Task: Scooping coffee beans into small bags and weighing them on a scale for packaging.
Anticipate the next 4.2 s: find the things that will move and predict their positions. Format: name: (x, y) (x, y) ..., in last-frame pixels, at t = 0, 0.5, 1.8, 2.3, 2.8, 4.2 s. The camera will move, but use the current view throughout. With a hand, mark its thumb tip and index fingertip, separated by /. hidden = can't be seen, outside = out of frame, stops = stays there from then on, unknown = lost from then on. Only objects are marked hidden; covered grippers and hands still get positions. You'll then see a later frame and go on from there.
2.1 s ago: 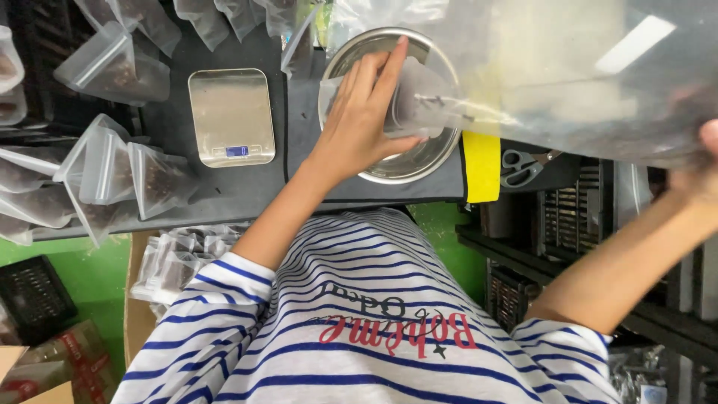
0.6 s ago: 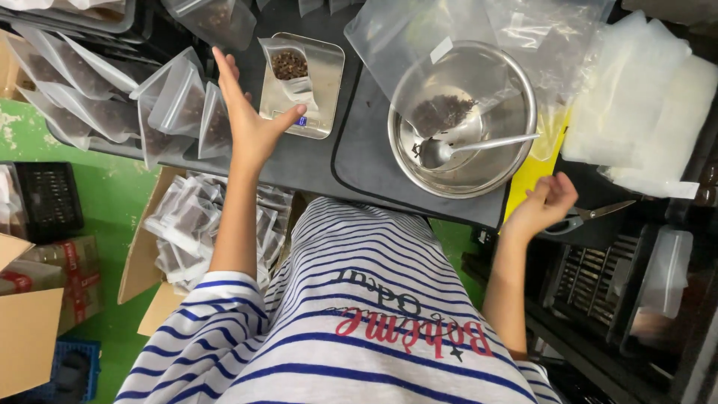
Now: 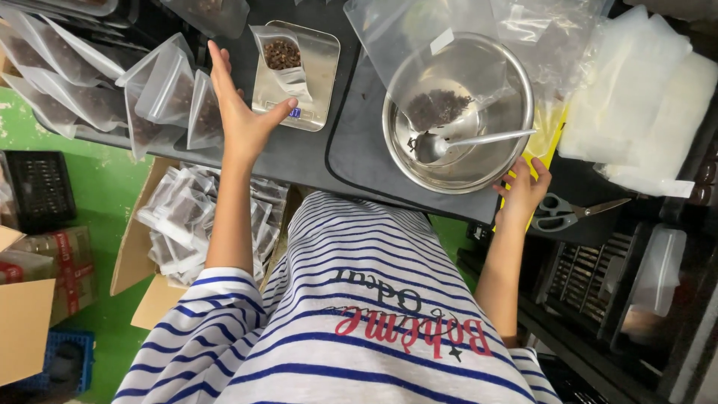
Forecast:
small zip pouch of coffee beans: (283, 64) (290, 62) (515, 7) (468, 28) (457, 29) (297, 61)
large clear plastic supply bag: (447, 50) (447, 50) (482, 79) (479, 94) (475, 96) (474, 80)
metal spoon: (468, 140) (468, 140) (468, 140) (468, 140) (468, 140) (486, 147)
left hand: (295, 96)/(210, 45) (319, 80)/(244, 28) (492, 60)/outside (425, 52)/outside (412, 54)/outside (347, 75)/(280, 18)
right hand: (522, 162)/(531, 161) (597, 174)/(610, 170) (547, 91)/(537, 91) (549, 100)/(538, 100) (553, 99)/(541, 98) (540, 162)/(525, 158)

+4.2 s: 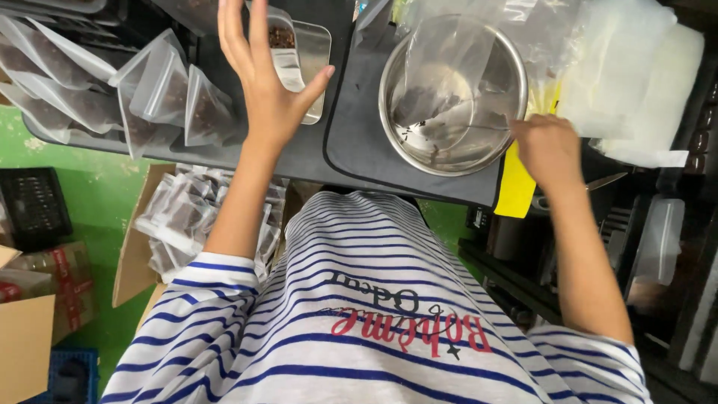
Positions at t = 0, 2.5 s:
large clear plastic supply bag: (460, 62) (458, 82)
metal spoon: (477, 127) (473, 153)
stainless steel bowl: (452, 95) (459, 109)
left hand: (334, 59)/(264, 3) (407, 39)/(407, 47)
right hand: (532, 138)/(516, 136) (499, 179)/(493, 166)

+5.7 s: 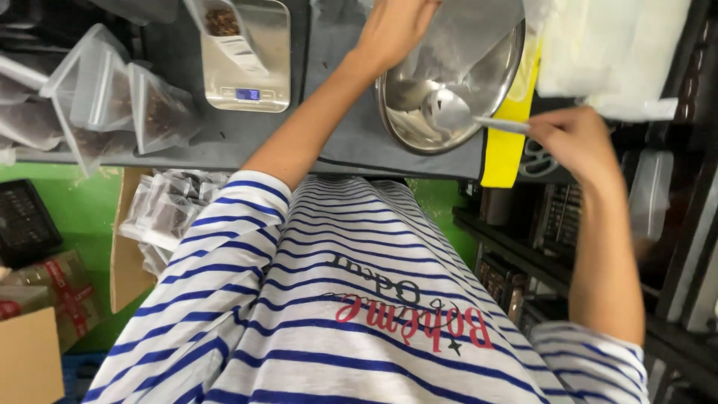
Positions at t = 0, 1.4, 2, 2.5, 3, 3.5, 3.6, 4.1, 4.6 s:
small zip pouch of coffee beans: (228, 34) (294, 31) (358, 123) (248, 32) (244, 19) stops
large clear plastic supply bag: (471, 34) (407, 15) (407, 15) (407, 15) (407, 15) (414, 4) (422, 7) (456, 13) (432, 36)
metal spoon: (485, 120) (422, 129) (431, 129) (431, 129) (431, 129) (429, 122) (433, 120) (557, 151) hidden
stainless steel bowl: (451, 70) (416, 64) stops
left hand: (434, 2)/(432, 3) (320, 63)/outside (395, 154)/(393, 56) (278, 48)/outside (259, 12)/outside outside outside (387, 82)/(423, 89) (393, 114)/(413, 120)
right hand: (533, 125)/(526, 122) (455, 143)/(449, 139) (427, 99)/(436, 98) (538, 25)/outside (529, 82)/(579, 36) (452, 129)/(459, 129) (443, 124)/(441, 119) (552, 88)/(544, 84) (421, 67)/(425, 85)

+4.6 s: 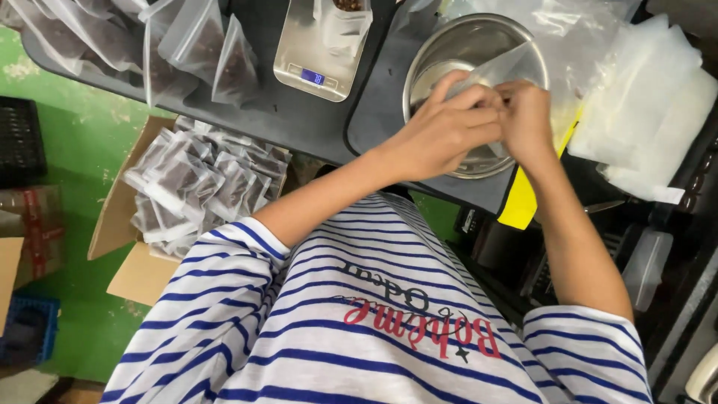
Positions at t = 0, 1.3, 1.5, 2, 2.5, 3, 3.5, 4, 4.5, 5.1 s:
small zip pouch of coffee beans: (347, 20) (347, 20) (347, 20) (347, 20) (347, 20) (347, 20) (347, 20) (347, 20) (370, 60) (392, 156)
large clear plastic supply bag: (510, 73) (513, 103) (517, 102) (516, 94) (495, 116) (486, 110) (506, 102) (493, 130) stops
metal spoon: hidden (554, 126) (591, 137) (595, 148) outside outside (638, 117) (594, 177) (487, 176) (561, 103)
left hand: (470, 129)/(491, 139) (459, 135)/(471, 149) (463, 124)/(475, 141) (462, 115)/(476, 130) (449, 132)/(463, 142) (436, 127)/(452, 141) (440, 112)/(454, 127) (373, 23)/outside (387, 84)/(359, 25) (387, 163)/(394, 143)
right hand: (491, 97)/(490, 114) (584, 131)/(572, 132) (639, 151)/(621, 155) (657, 172)/(649, 177) outside outside outside/(717, 179) (629, 220)/(616, 209) (505, 195)/(510, 195) (388, 180)/(399, 134)

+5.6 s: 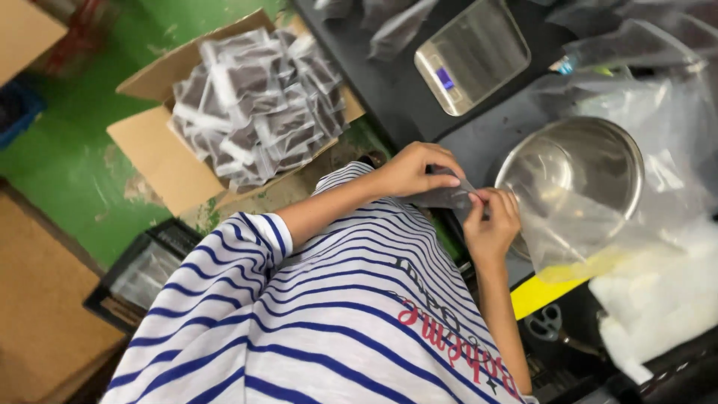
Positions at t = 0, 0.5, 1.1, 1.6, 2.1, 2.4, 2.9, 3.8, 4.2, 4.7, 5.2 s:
small zip pouch of coffee beans: (447, 195) (424, 185) (281, 142) hidden hidden hidden hidden hidden hidden hidden hidden
empty translucent zip pouch: hidden hidden hidden hidden hidden hidden (689, 268) (677, 280) (665, 287) (668, 225) (541, 132)
left hand: (462, 183)/(465, 180) (421, 181)/(434, 176) (300, 128)/(286, 149) (334, 127)/(344, 136) (399, 176)/(393, 167) (466, 183)/(453, 178) (493, 173)/(486, 163) (481, 156)/(483, 149) (480, 155)/(483, 149) (624, 178)/outside (494, 128)/(478, 140)
right hand: (471, 191)/(475, 198) (423, 179)/(426, 180) (397, 177)/(400, 159) (468, 220)/(457, 229) (627, 275)/(638, 274) (679, 269)/(705, 280) (654, 284)/(657, 283) (642, 290)/(644, 294) (633, 297)/(633, 298) outside (642, 155)/(665, 134)

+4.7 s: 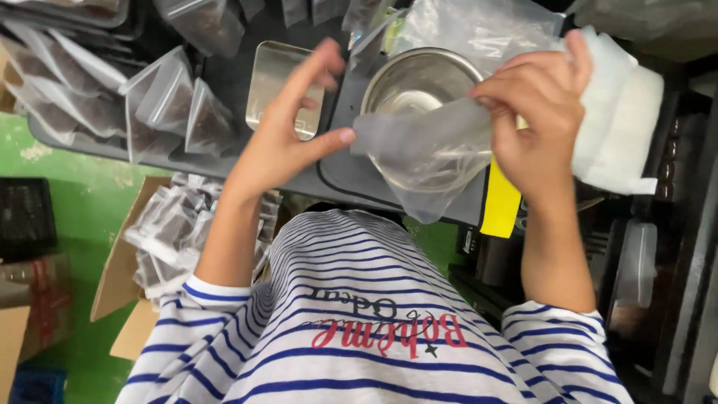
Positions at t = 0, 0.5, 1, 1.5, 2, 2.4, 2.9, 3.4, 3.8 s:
empty translucent zip pouch: (424, 131) (289, 148) (266, 185) (270, 149) (273, 158) (318, 166) (322, 172) (324, 159) (322, 161)
left hand: (352, 136)/(329, 47) (258, 173)/(257, 187) (305, 207)/(296, 210) (294, 187)/(288, 201) (320, 195)/(320, 195) (289, 154)/(253, 119) (286, 146)/(281, 139) (275, 147)/(252, 130) (277, 148)/(258, 133)
right hand: (493, 87)/(472, 99) (330, 121)/(321, 101) (301, 211)/(289, 210) (335, 174)/(340, 194) (331, 184)/(318, 179) (333, 207)/(342, 163) (346, 213)/(357, 169) (342, 203)/(356, 162) (340, 204)/(353, 165)

